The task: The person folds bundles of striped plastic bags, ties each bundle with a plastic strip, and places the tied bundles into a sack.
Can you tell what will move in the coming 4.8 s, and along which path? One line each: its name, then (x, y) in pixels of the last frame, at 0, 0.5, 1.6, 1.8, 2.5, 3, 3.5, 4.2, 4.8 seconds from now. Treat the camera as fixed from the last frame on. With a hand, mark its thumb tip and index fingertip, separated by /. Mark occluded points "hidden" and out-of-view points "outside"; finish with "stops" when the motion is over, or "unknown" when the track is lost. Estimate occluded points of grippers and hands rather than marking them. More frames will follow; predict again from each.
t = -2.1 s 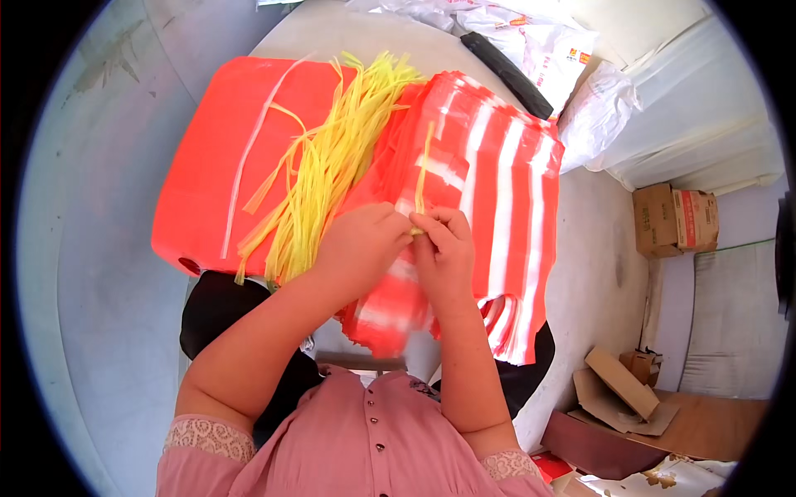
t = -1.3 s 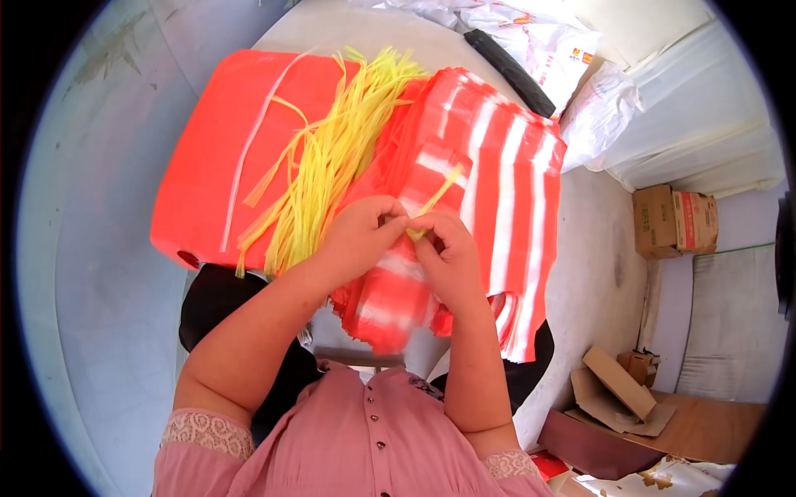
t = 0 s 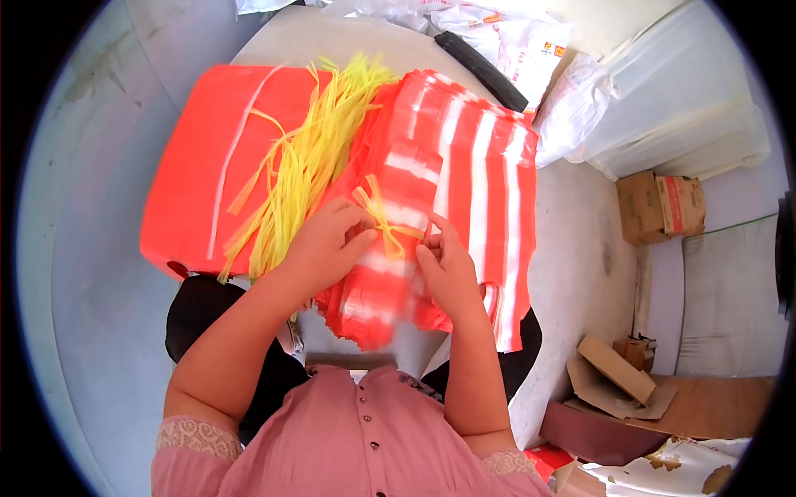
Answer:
red and white striped bag bundle: (391, 239) (370, 230) (394, 240) (393, 241) (395, 243) (401, 249) (398, 247) (391, 239) (389, 239)
yellow plastic tie strip: (384, 227) (373, 215) (405, 215) (404, 216) (405, 215) (416, 228) (411, 229) (395, 217) (395, 220)
left hand: (368, 236)/(366, 228) (356, 217)/(367, 211) (381, 233)/(382, 193) (381, 233)/(383, 194) (385, 239)/(392, 196) (387, 244)/(399, 202) (385, 241)/(387, 201) (375, 254)/(374, 215) (375, 257)/(372, 212)
right hand: (420, 249)/(428, 218) (415, 231)/(438, 199) (415, 235)/(424, 216) (414, 236)/(421, 217) (427, 224)/(432, 200) (436, 222)/(440, 198) (435, 220)/(448, 195) (426, 230)/(443, 197) (428, 230)/(440, 203)

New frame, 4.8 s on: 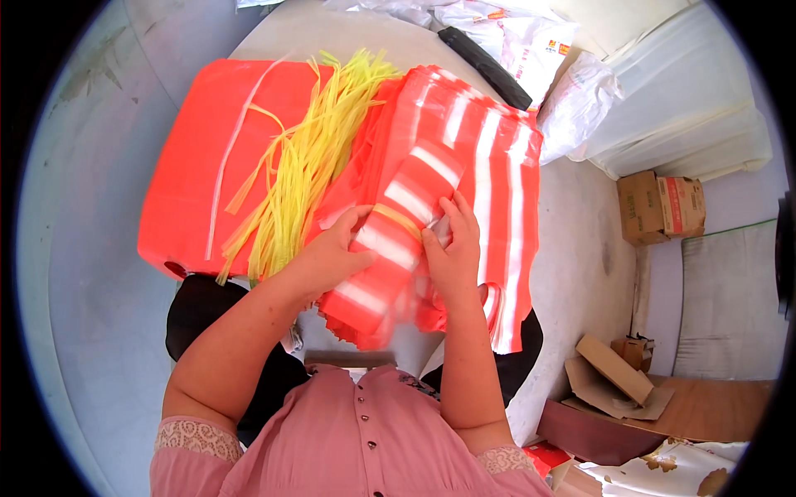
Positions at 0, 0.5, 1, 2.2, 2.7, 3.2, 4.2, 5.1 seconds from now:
red and white striped bag bundle: (392, 239) (387, 238) (386, 237) (554, 346) (469, 393) (448, 372) (457, 370) (456, 375)
yellow plastic tie strip: (398, 219) (388, 215) (378, 211) (556, 348) (492, 365) (449, 374) (463, 369) (465, 375)
left hand: (377, 257)/(374, 211) (377, 274)/(365, 212) (372, 270)/(368, 218) (371, 219)/(401, 184) (353, 194)/(372, 162) (353, 196)/(367, 160) unknown
right hand: (431, 230)/(443, 202) (366, 239)/(381, 194) (385, 198)/(400, 165) (544, 376)/(560, 354) (457, 412)/(459, 397) (436, 390)/(447, 376) (442, 373)/(449, 358) (453, 351)/(462, 336)

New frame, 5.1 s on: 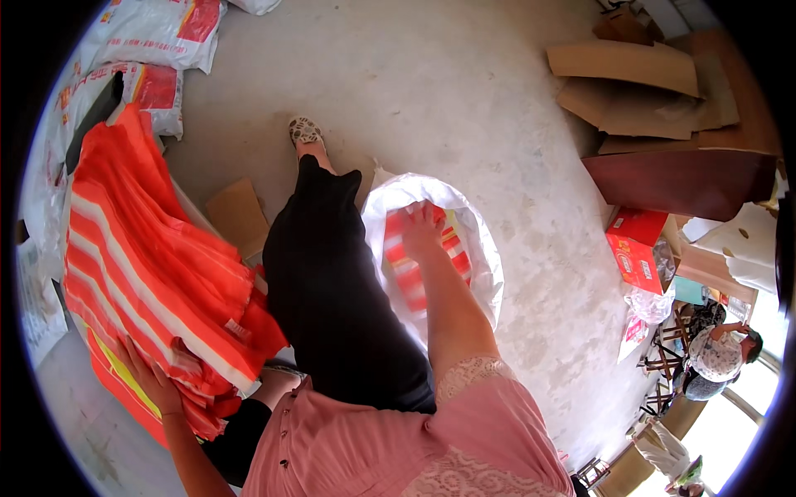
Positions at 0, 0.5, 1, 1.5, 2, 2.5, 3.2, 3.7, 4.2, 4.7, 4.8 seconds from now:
red and white striped bag bundle: (438, 248) (441, 250) (439, 244) (432, 229) hidden hidden hidden hidden hidden hidden hidden
right hand: (407, 233)/(402, 208) (408, 256)/(413, 230) (423, 281)/(436, 254) (424, 271)/(431, 248) (457, 207)/(468, 189) (191, 324)/(149, 304) (176, 327)/(145, 313) (190, 337)/(175, 340) (179, 347)/(159, 347) (156, 331)/(144, 322) (155, 328)/(141, 312)

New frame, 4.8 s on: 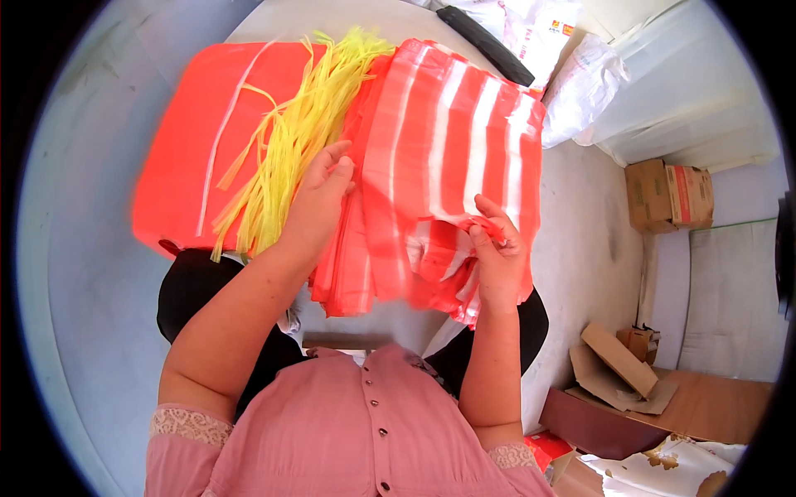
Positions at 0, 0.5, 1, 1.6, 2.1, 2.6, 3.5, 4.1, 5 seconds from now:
red and white striped bag bundle: (448, 162) (447, 159) (430, 177) (439, 172) (444, 166) stops
left hand: (344, 159)/(348, 147) (376, 201)/(349, 159) (331, 254)/(317, 185) (364, 224)/(363, 173) (392, 206)/(401, 184) (388, 221)/(404, 196) (402, 248)/(417, 226) (399, 236)/(398, 225) (394, 233)/(402, 215)
right hand: (471, 228)/(474, 207) (475, 220)/(479, 201) (420, 258)/(424, 253) (412, 271)/(416, 257) (412, 275)/(413, 260) (414, 270)/(416, 255) (416, 245)/(420, 236) (489, 242)/(498, 224) (495, 275)/(519, 246)

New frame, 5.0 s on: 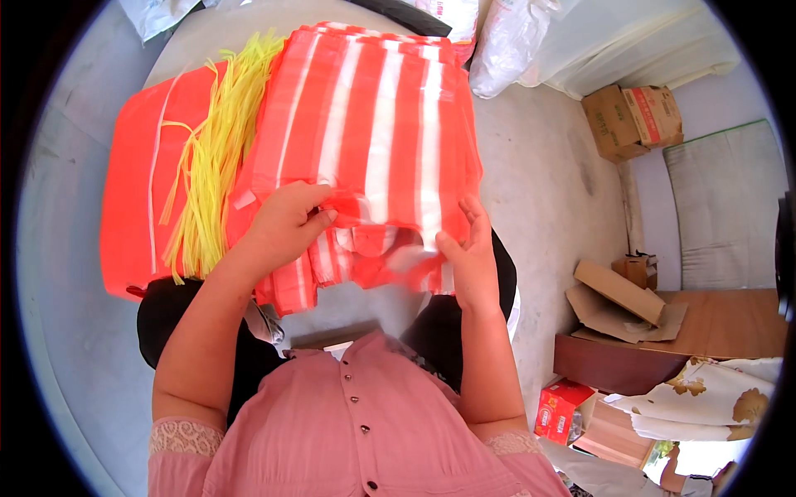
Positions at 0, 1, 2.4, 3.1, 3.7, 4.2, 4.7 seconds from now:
red and white striped bag bundle: (367, 137) (357, 133) (357, 129) stops
left hand: (326, 219)/(329, 199) (333, 242)/(334, 236) (326, 246)/(333, 237) (334, 240)/(337, 233) (341, 220)/(336, 208) (329, 222)/(341, 197) (327, 220)/(341, 195)
right hand: (442, 234)/(465, 198) (411, 223)/(385, 197) (363, 200)/(364, 180) (356, 202)/(362, 183) (367, 235)/(367, 216) (366, 236)/(359, 208) (373, 228)/(363, 199)

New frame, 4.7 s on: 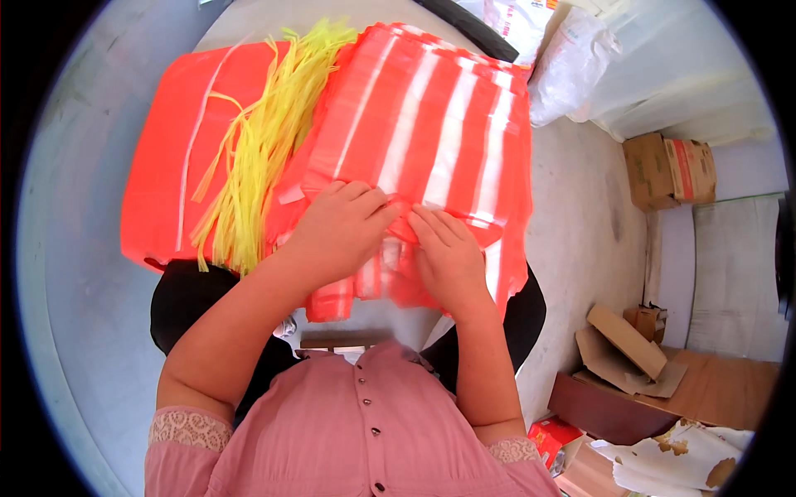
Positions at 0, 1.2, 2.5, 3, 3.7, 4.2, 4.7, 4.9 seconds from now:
red and white striped bag bundle: (420, 137) (415, 150) (412, 165) (412, 165) (420, 196) stops
left hand: (373, 230)/(392, 208) (327, 209)/(317, 205) (307, 201)/(307, 180) (299, 210)/(321, 175) (323, 180)/(312, 183) (330, 157)/(313, 163) stops
right hand: (418, 246)/(413, 215) (428, 219)/(433, 226) (471, 248)/(474, 231) (485, 258)/(481, 223) (505, 242)/(502, 236) (506, 225)/(505, 226) (501, 225)/(501, 222) (502, 229)/(511, 222)

